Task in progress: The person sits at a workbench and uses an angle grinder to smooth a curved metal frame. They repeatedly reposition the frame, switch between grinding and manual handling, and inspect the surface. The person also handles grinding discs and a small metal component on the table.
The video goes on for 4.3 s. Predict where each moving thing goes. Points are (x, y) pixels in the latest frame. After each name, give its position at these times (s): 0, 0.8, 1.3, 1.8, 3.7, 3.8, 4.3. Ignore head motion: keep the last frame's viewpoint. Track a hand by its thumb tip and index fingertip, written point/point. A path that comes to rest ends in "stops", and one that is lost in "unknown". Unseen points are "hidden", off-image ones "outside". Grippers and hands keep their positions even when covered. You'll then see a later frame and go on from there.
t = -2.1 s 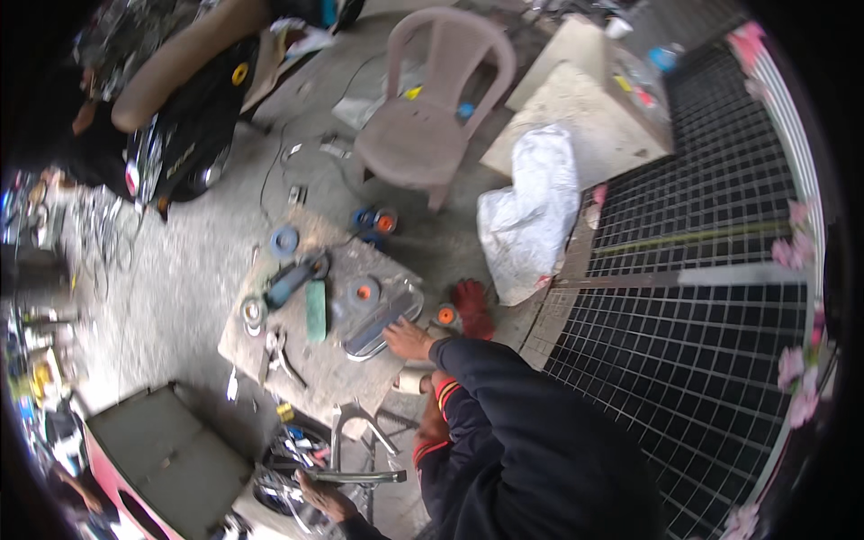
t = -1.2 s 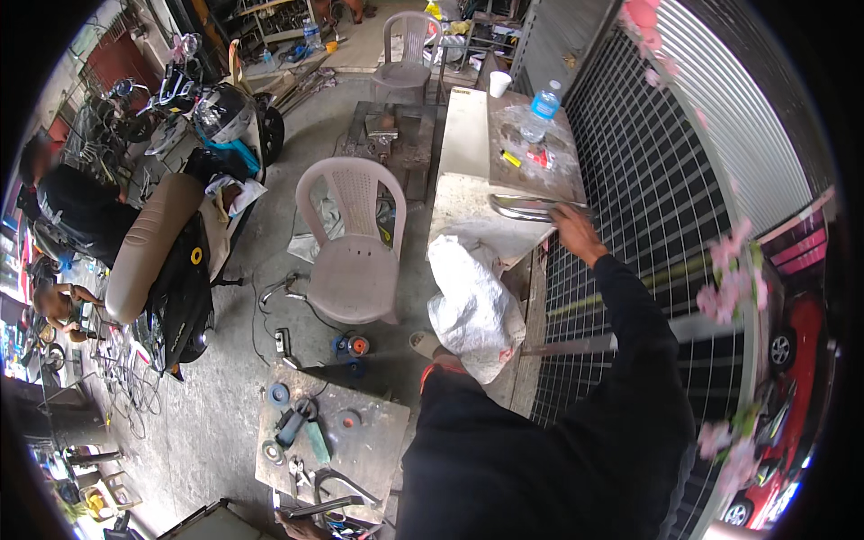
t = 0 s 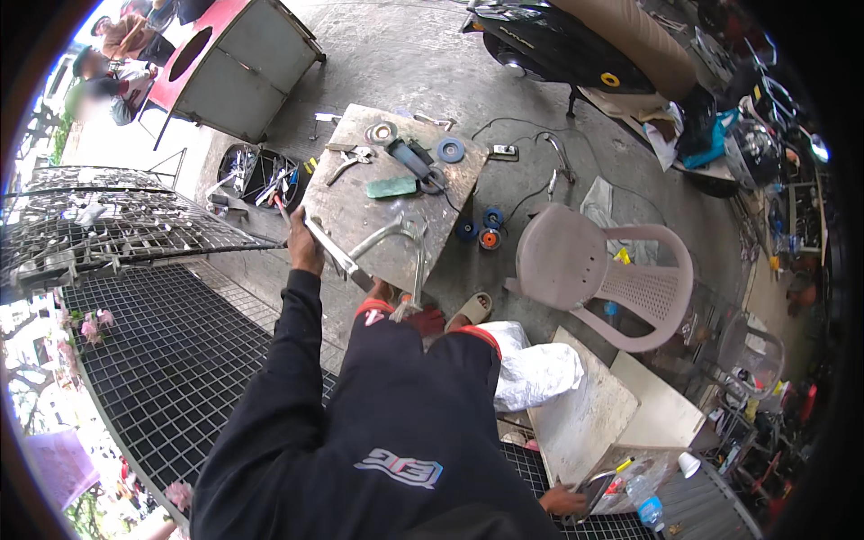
green polishing compound bar: (391, 188) (391, 188) (391, 188) (391, 188) (462, 162) (463, 161) (461, 154)
chrome kickstand with loop: (337, 252) (312, 245) (319, 217) (340, 229) hidden hidden (404, 167)
left hand: (298, 207)/(312, 213) (304, 214)/(304, 213) (320, 180)/(324, 184) (326, 202)/(319, 190) (351, 155)/(352, 170) (359, 156)/(356, 169) (423, 157)/(410, 179)
right hand: (577, 492)/(585, 496) (428, 156)/(431, 157) (595, 302)/(595, 310) (665, 458)/(676, 460) (450, 164)/(469, 160) (452, 160)/(471, 158) (458, 152)/(463, 153)

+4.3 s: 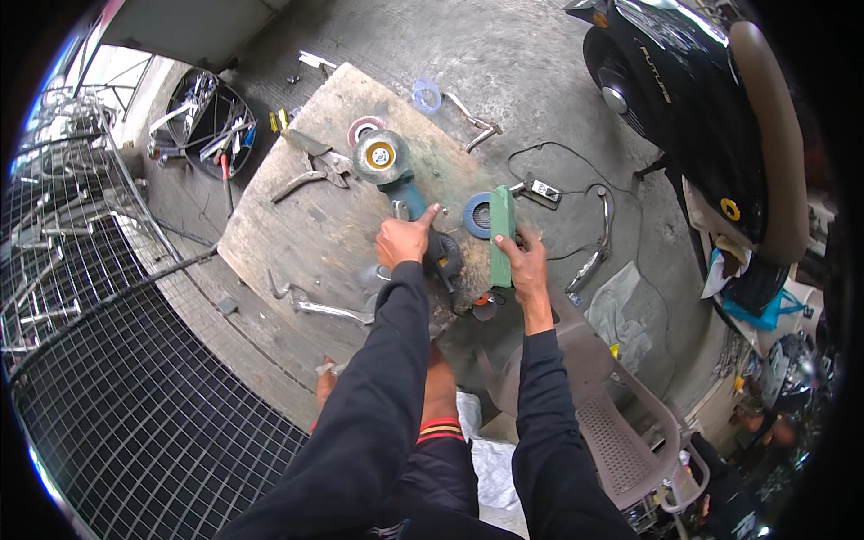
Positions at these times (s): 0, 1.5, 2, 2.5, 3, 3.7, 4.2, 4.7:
teal angle grinder: (406, 198) (344, 223) (355, 231) (372, 247) (369, 248) (361, 251) stops
green polishing compound bar: (502, 236) (391, 147) (401, 156) (412, 176) (417, 172) stops
chrome kickstand with loop: (401, 212) (349, 236) (365, 243) (382, 260) (380, 259) (370, 266) (341, 359) (287, 348)
locking pliers and snips: (316, 165) (316, 165) (316, 165) (316, 165) (316, 165) (316, 161) (218, 134) hidden
left hand: (437, 209)/(404, 233) (369, 230)/(352, 252) (378, 236)/(362, 255) (397, 251)/(378, 270) (396, 250)/(375, 269) (389, 261)/(355, 261) (349, 355)/(347, 345) (299, 352)/(296, 352)
right hand: (499, 236)/(505, 228) (397, 171)/(394, 137) (412, 154)/(408, 138) (428, 153)/(441, 125) (412, 158)/(427, 134) (348, 180)/(344, 140) (229, 148)/(261, 132) (415, 250)/(443, 232)

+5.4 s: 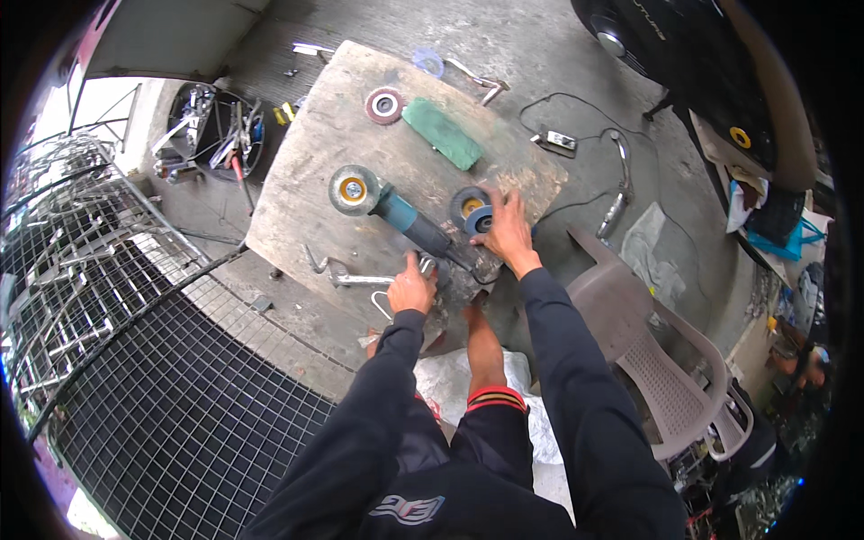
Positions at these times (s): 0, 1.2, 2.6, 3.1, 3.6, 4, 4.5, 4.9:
chrome kickstand with loop: (425, 267) (340, 278) (448, 332) (429, 305) (463, 243) (466, 204) (478, 202) (490, 204)
blue grinding disc: (482, 223) (427, 165) hidden hidden hidden hidden hidden hidden
dark disc with yellow centre: (470, 207) (434, 137) hidden hidden hidden hidden hidden hidden
beige plastic chair: (625, 331) (625, 331) (622, 312) (578, 316) stops
left hand: (434, 276)/(411, 252) (363, 237)/(357, 248) (425, 298)/(432, 309) (420, 289)/(428, 286) (407, 281)/(413, 280) (492, 237)/(480, 235) (496, 231)/(475, 234) (427, 238)/(392, 259)
right hand: (478, 237)/(491, 191) (416, 161)/(458, 132) (544, 230)/(560, 225) (468, 321)/(473, 287) (497, 270)/(505, 255) (514, 218)/(493, 196) (512, 211)/(491, 191) (518, 202)/(517, 168)

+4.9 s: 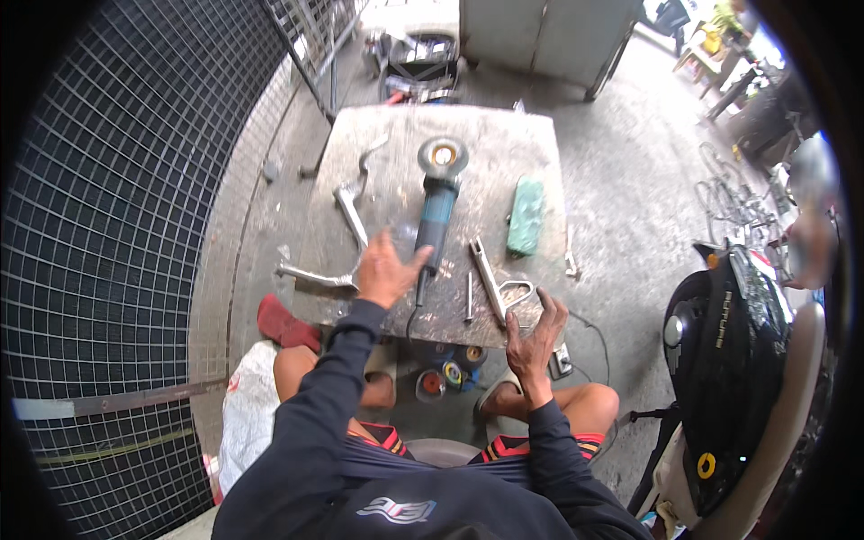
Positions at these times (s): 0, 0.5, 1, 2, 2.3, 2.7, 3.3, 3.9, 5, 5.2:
curved metal frame: (355, 227) (355, 227) (355, 227) (358, 231) (361, 226) (341, 218) (352, 283) (361, 298) (344, 318) (347, 305)
teal angle grinder: (437, 208) (452, 274) (503, 409) (510, 218) (511, 207) (515, 214) (483, 271) (428, 291) (378, 327) (388, 300)
left hand: (425, 255)/(387, 233) (449, 311)/(448, 285) (494, 445)/(493, 406) (368, 285)/(346, 251) (376, 278)/(351, 255) (334, 240)/(337, 239) (335, 314)/(336, 309) (353, 333)/(362, 342) stops
right hand: (512, 316)/(543, 290) (491, 341)/(491, 318) (511, 380)/(498, 363) (485, 206)/(497, 213) (490, 194)/(505, 203) (495, 200)/(506, 208) (464, 267)/(485, 255) (416, 300)/(444, 278) (379, 344)/(397, 306) (390, 318)/(411, 287)

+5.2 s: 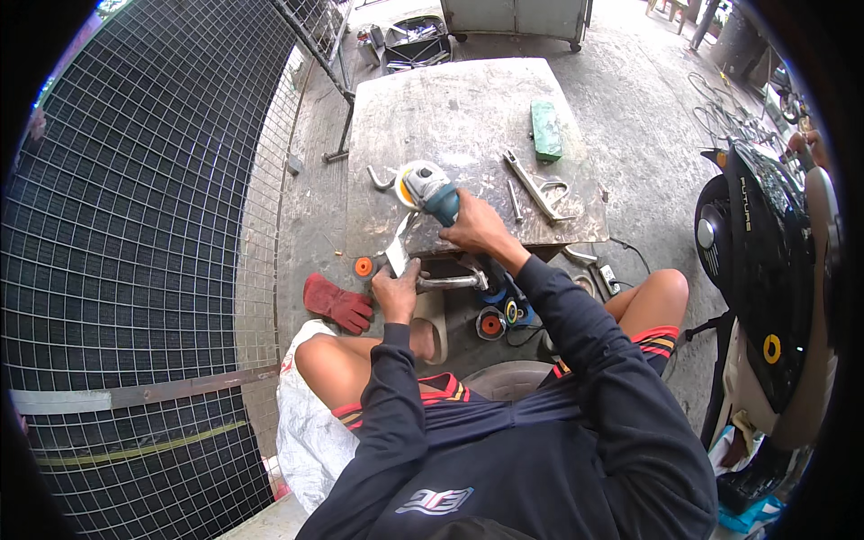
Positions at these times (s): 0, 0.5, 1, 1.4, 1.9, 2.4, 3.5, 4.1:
curved metal frame: (401, 234) (392, 218) (371, 243) (371, 245) (372, 246) (381, 208) (363, 207) (355, 218)
teal angle grinder: (443, 205) (472, 201) (426, 230) (424, 243) (431, 243) (470, 201) (495, 215) (476, 228)
left hand: (416, 261)/(415, 265) (360, 259)/(373, 247) (340, 255)/(367, 250) (331, 247)/(355, 235) (318, 243)/(372, 214) (351, 216)/(375, 224) (345, 212)/(376, 212) (343, 229)/(365, 224)
right hand: (446, 231)/(459, 202) (460, 223)/(481, 198) (419, 255)/(432, 226) (418, 265)/(427, 228) (424, 268)/(433, 230) (458, 225)/(477, 199) (488, 236)/(507, 210) (468, 251)/(480, 227)

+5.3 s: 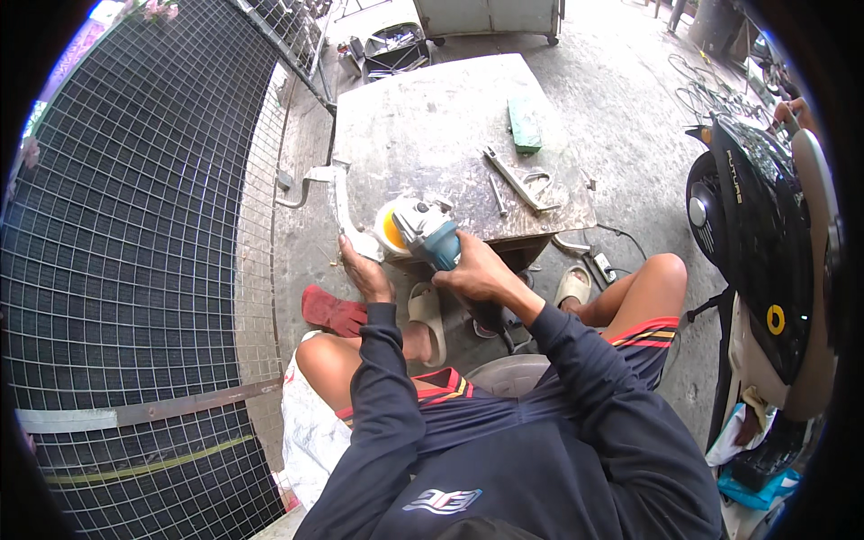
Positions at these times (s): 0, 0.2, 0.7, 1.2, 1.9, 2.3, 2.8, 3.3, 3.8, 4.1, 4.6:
curved metal frame: (343, 219) (344, 224) (340, 213) (388, 253) (377, 242) (379, 240) (382, 239) (384, 237) (382, 232) stops
teal angle grinder: (440, 246) (453, 231) (474, 206) (501, 207) (461, 217) (455, 184) (435, 176) (440, 153) (438, 171) stops
left hand: (337, 241)/(356, 227) (337, 241)/(351, 232) (331, 228)/(350, 223) (368, 264)/(368, 272) (349, 230)/(338, 249) (350, 232)/(339, 251) (352, 232)/(341, 249) (354, 231)/(343, 247) (350, 224)/(338, 242) (350, 223)/(339, 238) (353, 218)/(339, 232)
right hand: (440, 277)/(452, 244) (450, 259)/(463, 236) (479, 231)/(491, 202) (497, 229)/(507, 200) (465, 238)/(472, 205) (455, 206)/(463, 182) (452, 194)/(454, 171) (451, 172)/(459, 149) (455, 188)/(458, 165) stops

